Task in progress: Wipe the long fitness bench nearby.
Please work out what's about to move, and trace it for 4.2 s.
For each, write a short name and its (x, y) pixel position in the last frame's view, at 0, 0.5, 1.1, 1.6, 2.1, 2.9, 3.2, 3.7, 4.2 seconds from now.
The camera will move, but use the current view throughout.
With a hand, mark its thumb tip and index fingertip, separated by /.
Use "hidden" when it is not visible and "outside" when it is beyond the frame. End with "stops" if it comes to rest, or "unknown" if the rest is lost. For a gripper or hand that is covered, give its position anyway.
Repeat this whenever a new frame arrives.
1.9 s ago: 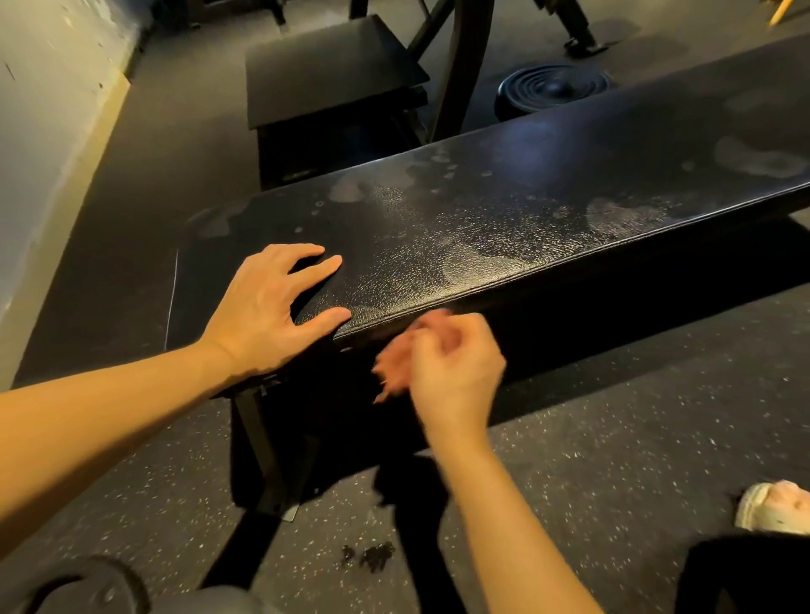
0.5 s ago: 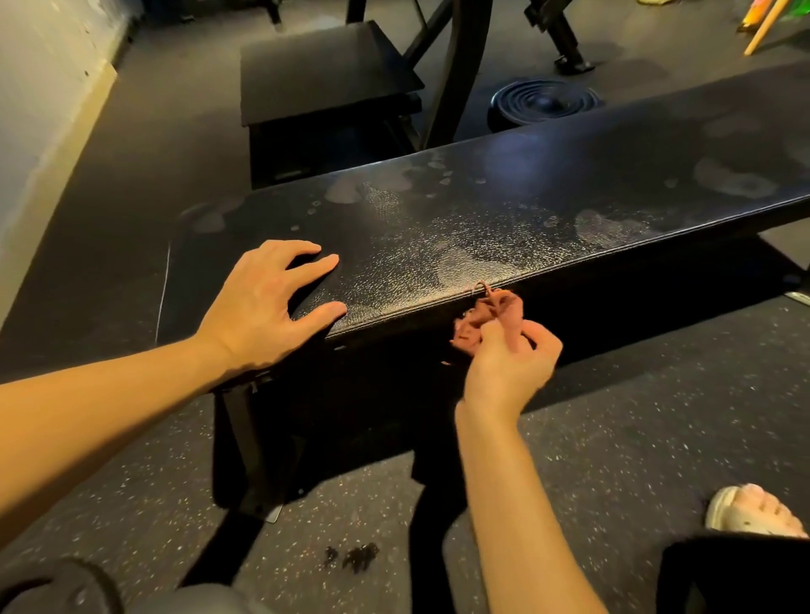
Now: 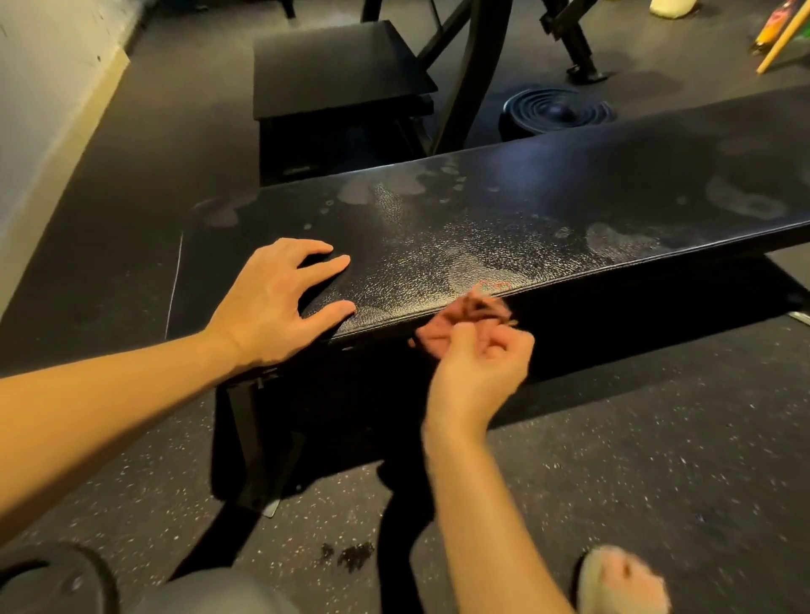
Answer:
reddish-brown cleaning cloth: (461, 322) (426, 359) (350, 391) (363, 359) (361, 362) (310, 382) (252, 399) (263, 414) (253, 409)
left hand: (349, 302)/(345, 256) (345, 298)/(341, 257) (274, 306)/(276, 268) (259, 323)/(257, 285) (249, 347)/(252, 287) (231, 350)/(246, 288) (236, 352)/(248, 289) (237, 353)/(247, 288) (229, 351)/(249, 290)
right hand: (464, 335)/(481, 332) (442, 360)/(454, 346) (360, 389)/(362, 371) (374, 360)/(375, 349) (370, 361)/(352, 356) (317, 371)/(293, 378) (269, 381)/(265, 399) (277, 389)/(263, 398) (263, 383)/(260, 394)

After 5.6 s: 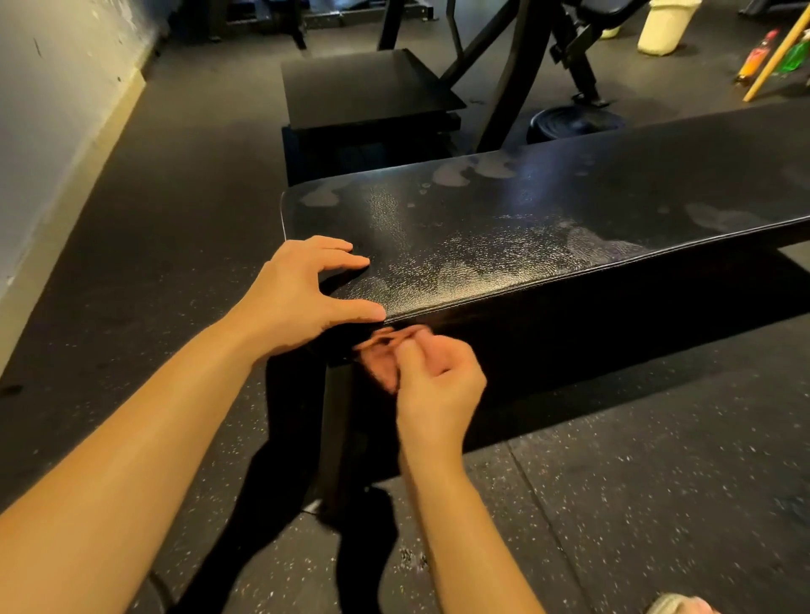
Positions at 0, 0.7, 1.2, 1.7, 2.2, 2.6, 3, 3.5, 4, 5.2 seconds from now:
reddish-brown cleaning cloth: (389, 354) (472, 336) (419, 350) (370, 375) (522, 306) (414, 356) (405, 340) (358, 363) (245, 359) (228, 334)
left hand: (385, 311)/(373, 257) (385, 308)/(371, 255) (386, 307)/(373, 256) (387, 308)/(376, 255) (389, 308)/(375, 255) (384, 308)/(373, 254) (356, 296)/(350, 263) (311, 318)/(323, 289) (233, 324)/(244, 324) (210, 296)/(194, 317)
right hand: (413, 344)/(419, 342) (490, 322)/(489, 319) (435, 331)/(433, 324) (395, 359)/(405, 361) (509, 316)/(535, 298) (447, 367)/(440, 349) (400, 357)/(399, 337) (368, 354)/(395, 315) (280, 341)/(294, 321) (331, 307)/(311, 301)

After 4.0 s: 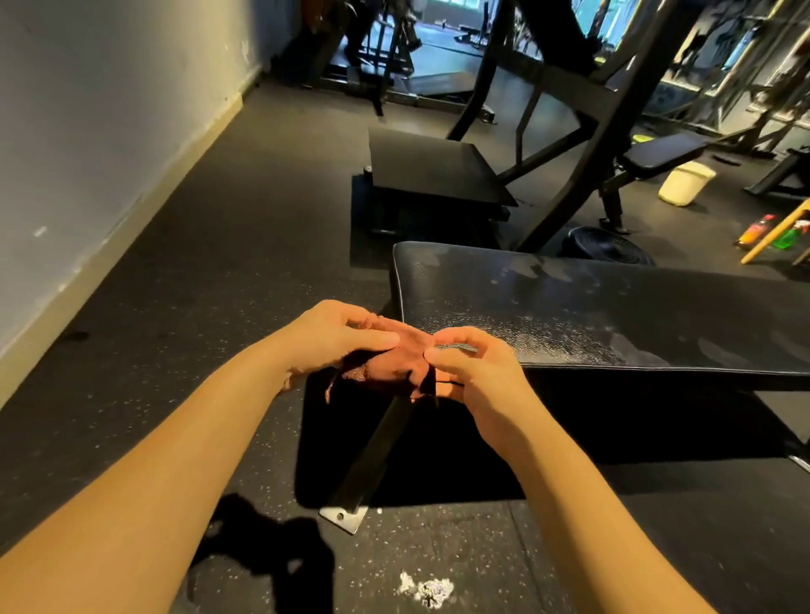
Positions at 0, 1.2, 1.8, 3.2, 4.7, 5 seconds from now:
reddish-brown cleaning cloth: (395, 362) (396, 342) (399, 394) (407, 326) (391, 310) (389, 312)
left hand: (400, 336)/(402, 338) (385, 313)/(385, 325) (407, 315)/(404, 321) (407, 331)/(408, 303) (384, 280)/(389, 278) (381, 293)/(388, 291)
right hand: (426, 357)/(428, 345) (455, 343)/(444, 335) (435, 366)/(441, 372) (428, 313)/(426, 296) (431, 309)/(433, 299) (432, 310)/(434, 300)

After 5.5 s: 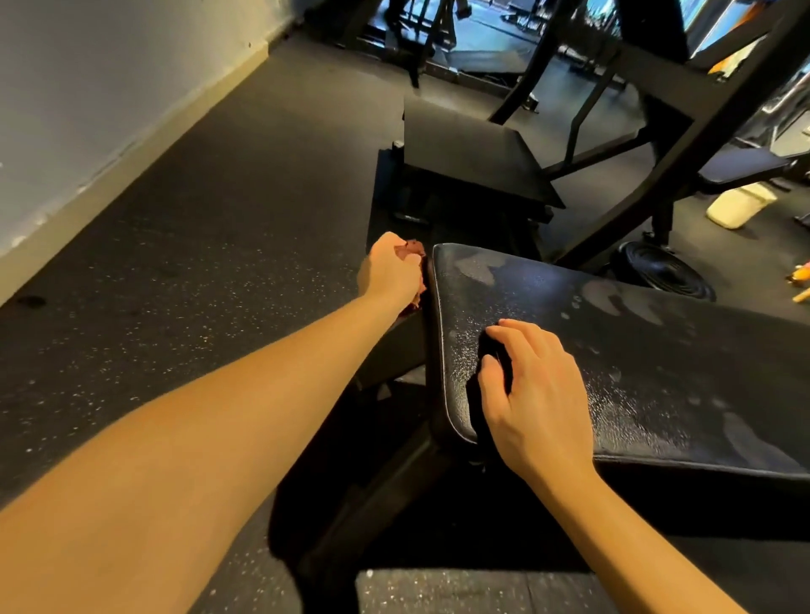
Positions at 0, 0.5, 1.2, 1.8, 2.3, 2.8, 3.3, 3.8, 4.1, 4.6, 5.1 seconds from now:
reddish-brown cleaning cloth: (413, 266) (428, 454) (537, 447) (489, 335) (520, 382) (518, 382) (533, 282) (606, 384) (794, 578) hidden hidden
left hand: (412, 253)/(414, 256) (417, 415)/(422, 417) (525, 417)/(516, 413) (469, 375)/(447, 352) (456, 384)/(437, 347) (448, 380)/(445, 352) (456, 382)/(442, 347) (503, 423)/(447, 360) (562, 496)/(493, 403) unknown
right hand: (490, 355)/(488, 331) (519, 358)/(509, 330) (528, 482)/(568, 416) (497, 345)/(506, 326) (536, 387)/(528, 396) (531, 377)/(518, 381) (545, 306)/(529, 294) (631, 412)/(620, 395) (800, 587)/(794, 584) unknown

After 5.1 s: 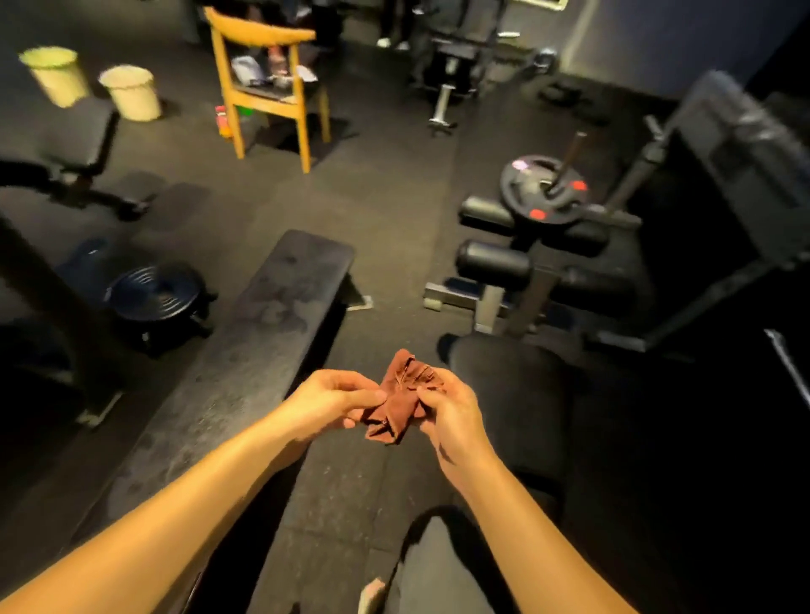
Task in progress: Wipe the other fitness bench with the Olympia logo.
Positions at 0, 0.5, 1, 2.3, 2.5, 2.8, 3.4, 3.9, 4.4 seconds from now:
reddish-brown cleaning cloth: (399, 396) (642, 402) outside outside outside outside outside outside outside
left hand: (380, 402)/(381, 405) (618, 396)/(618, 393) outside outside outside outside outside outside outside
right hand: (421, 398)/(410, 381) (668, 413)/(651, 387) outside outside outside outside outside outside outside

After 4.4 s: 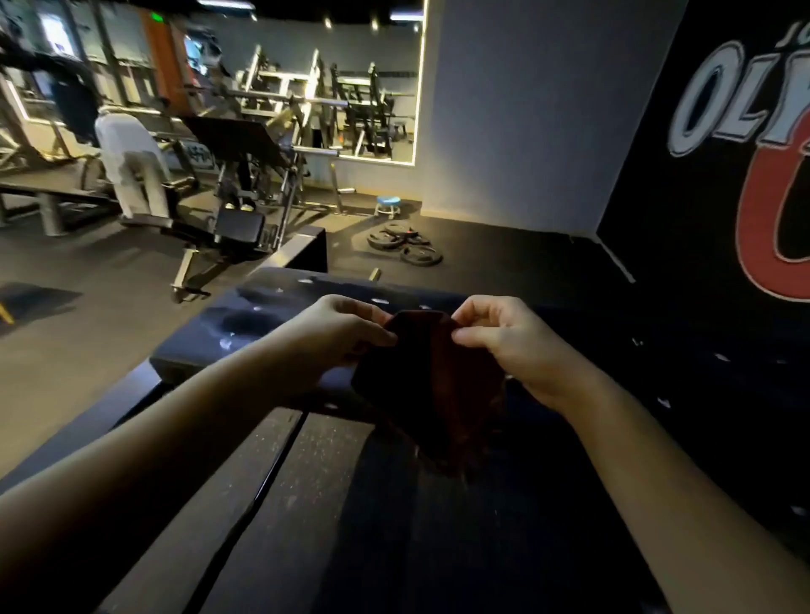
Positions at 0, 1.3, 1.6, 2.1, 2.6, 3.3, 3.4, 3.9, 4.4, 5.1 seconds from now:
reddish-brown cleaning cloth: (428, 384) (443, 269) (438, 254) (428, 260) (425, 255) (386, 264) (388, 261) (396, 270) (387, 281) (339, 309)
left hand: (390, 339)/(399, 329) (409, 257)/(399, 258) (400, 247)/(392, 223) (396, 271)/(383, 263) (386, 245)/(380, 241) (392, 239)/(397, 230) (399, 241)/(404, 231) (384, 254)/(383, 257) (380, 291)/(379, 256) (334, 304)/(324, 296)
right hand: (454, 336)/(446, 335) (470, 219)/(459, 226) (476, 223)/(476, 220) (475, 233)/(465, 210) (471, 226)/(473, 227) (396, 226)/(395, 243) (395, 224)/(398, 241) (409, 226)/(407, 226) (402, 272)/(396, 253) (347, 297)/(340, 297)

